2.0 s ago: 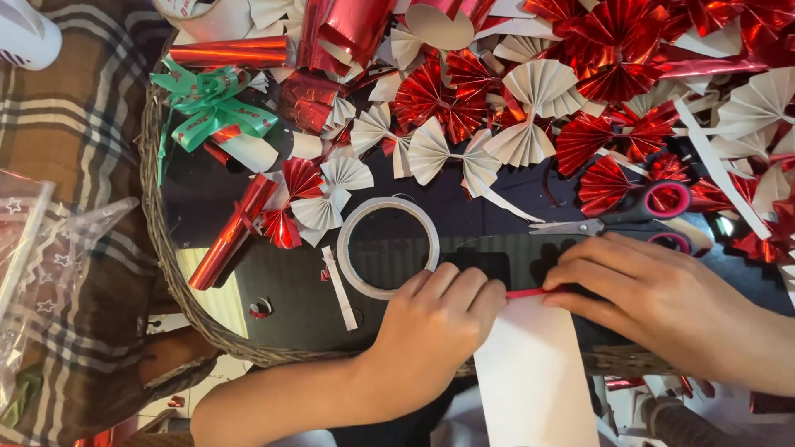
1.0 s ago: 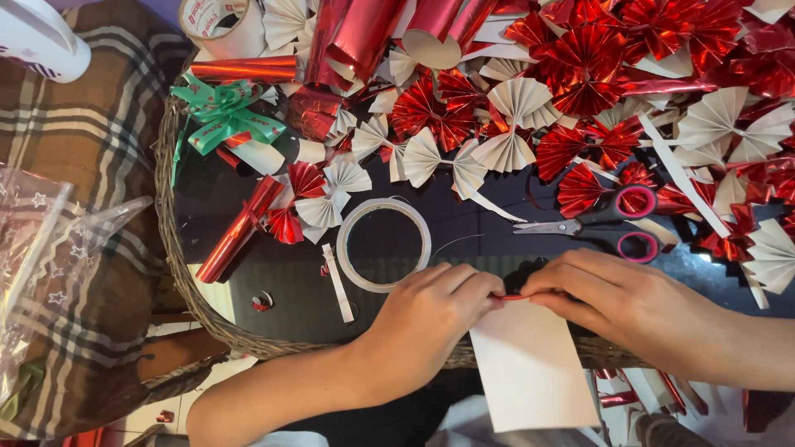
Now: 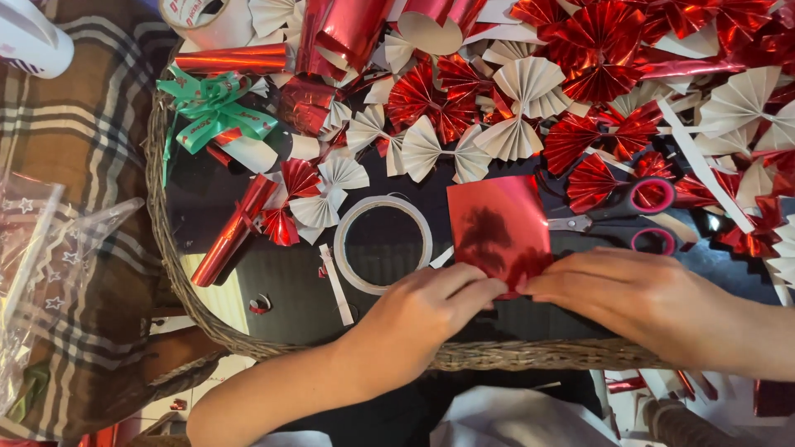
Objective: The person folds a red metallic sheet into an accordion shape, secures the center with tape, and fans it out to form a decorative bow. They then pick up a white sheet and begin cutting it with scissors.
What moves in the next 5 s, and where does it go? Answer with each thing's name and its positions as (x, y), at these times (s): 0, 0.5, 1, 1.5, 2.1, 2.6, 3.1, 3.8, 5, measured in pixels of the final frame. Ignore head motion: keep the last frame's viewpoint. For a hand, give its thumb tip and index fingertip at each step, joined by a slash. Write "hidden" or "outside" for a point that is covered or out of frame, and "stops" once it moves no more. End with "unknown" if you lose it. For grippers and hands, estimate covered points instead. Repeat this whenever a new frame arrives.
red metallic sheet with white back: (499, 233) (501, 234) (500, 235) (501, 236) (488, 237) (529, 338) (536, 309) (535, 273) (538, 296)
left hand: (450, 313)/(503, 290) (460, 302)/(477, 302) (485, 308)/(490, 299) (474, 315)/(491, 296) (498, 303)/(503, 298) (502, 312)/(521, 285) (512, 255)/(518, 250) (514, 214)/(501, 219) (522, 241)/(524, 235)
right hand: (577, 308)/(532, 291) (557, 310)/(528, 302) (586, 313)/(520, 294) (590, 332)/(553, 294) (552, 313)/(542, 287) (548, 311)/(524, 308) (560, 255)/(541, 254) (593, 248)/(555, 225) (562, 254)/(558, 240)

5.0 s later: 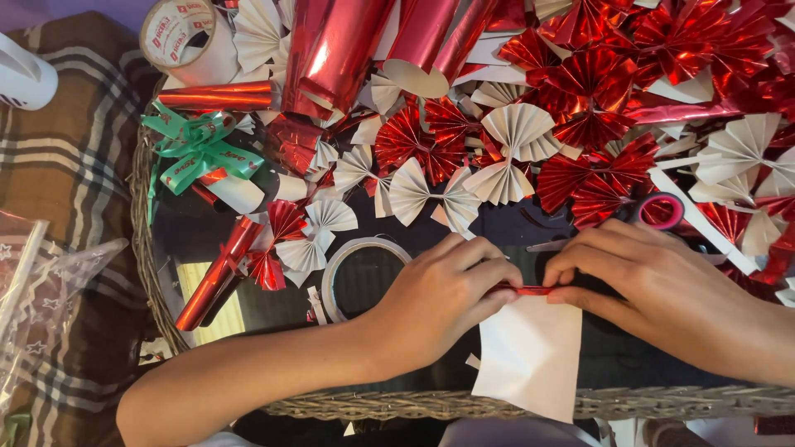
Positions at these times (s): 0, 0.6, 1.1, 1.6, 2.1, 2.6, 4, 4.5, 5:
red metallic sheet with white back: (530, 350) (534, 359) (543, 240) (525, 252) (519, 253) (527, 254) (538, 346) (546, 349) (542, 353)
left hand: (513, 296)/(515, 288) (522, 309)/(532, 305) (551, 365)/(555, 315) (469, 308)/(486, 314) (448, 317)/(493, 312) (497, 308)/(479, 334) (469, 298)/(483, 314) (509, 308)/(516, 295) (503, 316)/(508, 320)
right hand: (555, 304)/(551, 286) (555, 306)/(545, 300) (614, 344)/(588, 312) (582, 333)/(537, 314) (573, 325)/(540, 309) (585, 328)/(551, 311) (598, 318)/(556, 306) (577, 319)/(538, 291) (592, 313)/(550, 304)

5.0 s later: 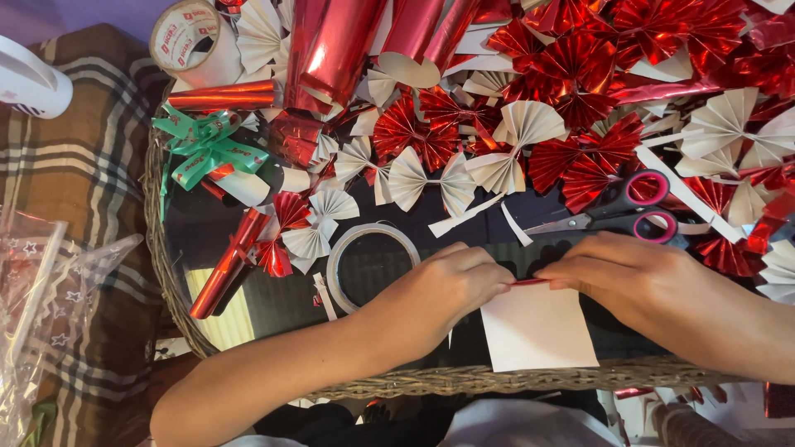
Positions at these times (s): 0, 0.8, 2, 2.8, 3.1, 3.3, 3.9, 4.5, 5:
red metallic sheet with white back: (537, 325) (518, 242) (528, 250) (532, 321) (530, 319) (531, 318) (539, 267) (520, 249) (521, 241)
left hand: (498, 290)/(504, 295) (465, 286)/(507, 282) (507, 283)/(512, 277) (504, 288)/(483, 299) (473, 292)/(506, 280) (455, 296)/(513, 281) (517, 270)/(518, 267) (473, 288)/(503, 291) (475, 265)/(499, 261)
right hand: (584, 287)/(544, 281) (581, 309)/(541, 285) (583, 296)/(573, 274) (572, 305)/(554, 288) (567, 298)/(538, 267) (568, 296)/(534, 279) (602, 294)/(568, 264) (586, 299)/(545, 281) (575, 296)/(542, 276)

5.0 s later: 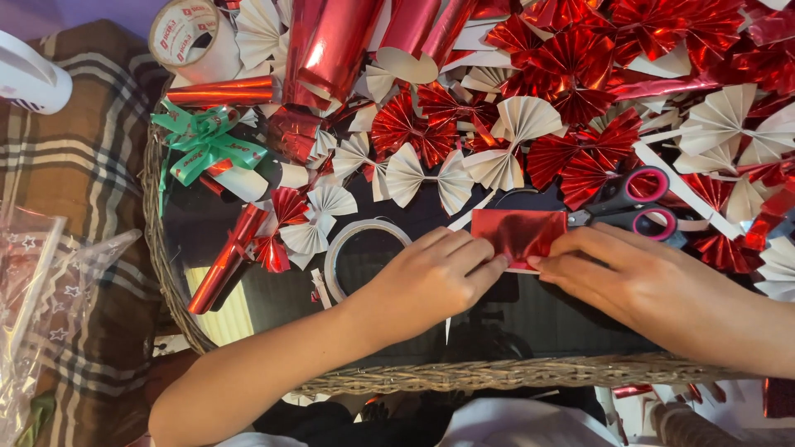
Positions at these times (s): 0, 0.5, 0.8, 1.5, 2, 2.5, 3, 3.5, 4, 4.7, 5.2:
red metallic sheet with white back: (519, 238) (525, 236) (532, 328) (533, 313) (530, 304) (521, 259) (524, 258) (517, 253) (522, 295) (528, 294) (529, 250)
left hand: (474, 262)/(497, 258) (500, 265)/(503, 259) (501, 310)/(511, 295) (503, 299)/(510, 278) (488, 291)/(509, 282) (491, 278)/(492, 287) (465, 275)/(503, 268) (494, 269)/(490, 274) (480, 284)/(498, 288) (460, 293)/(509, 275) (517, 274)/(494, 279)
right hand: (573, 293)/(541, 273) (565, 280)/(572, 261) (575, 305)/(547, 301) (569, 309)/(547, 281) (598, 298)/(546, 281) (600, 311)/(548, 290) (584, 298)/(540, 276) (592, 290)/(543, 272) (564, 292)/(552, 284) (564, 298)/(537, 278) (595, 291)/(565, 266)

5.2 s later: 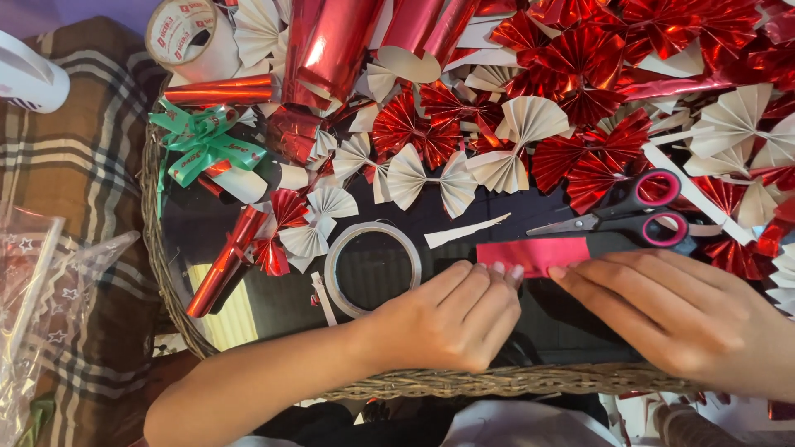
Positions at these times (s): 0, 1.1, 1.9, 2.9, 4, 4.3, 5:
red metallic sheet with white back: (532, 257) (521, 271) (527, 297) hidden (566, 307) (558, 289) (534, 261)
left hand: (520, 282)/(496, 286) (492, 278)/(496, 275) (468, 298)/(479, 309) (518, 313)/(525, 309) (534, 335)/(555, 334) (535, 323)/(550, 321) (508, 371)/(462, 228)
right hand: (599, 299)/(569, 273) (611, 300)/(551, 284) (563, 318)/(574, 306) (553, 327)/(558, 315) (587, 292)/(602, 331) (578, 276)/(620, 308) (571, 268)/(556, 226)

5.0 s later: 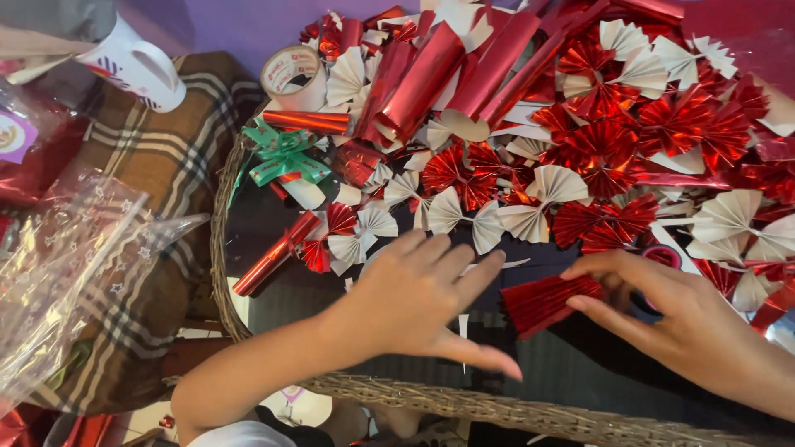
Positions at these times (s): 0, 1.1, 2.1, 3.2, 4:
red metallic sheet with white back: (547, 303) (531, 288) stops
left hand: (514, 382)/(492, 257) (545, 384)/(512, 281) (551, 376)/(491, 294) (554, 356)/(491, 299) (550, 359)/(492, 303)
right hand: (579, 313)/(569, 276) (580, 381)/(572, 327) (573, 378)/(564, 334) (576, 368)/(561, 328) (580, 371)/(568, 348)

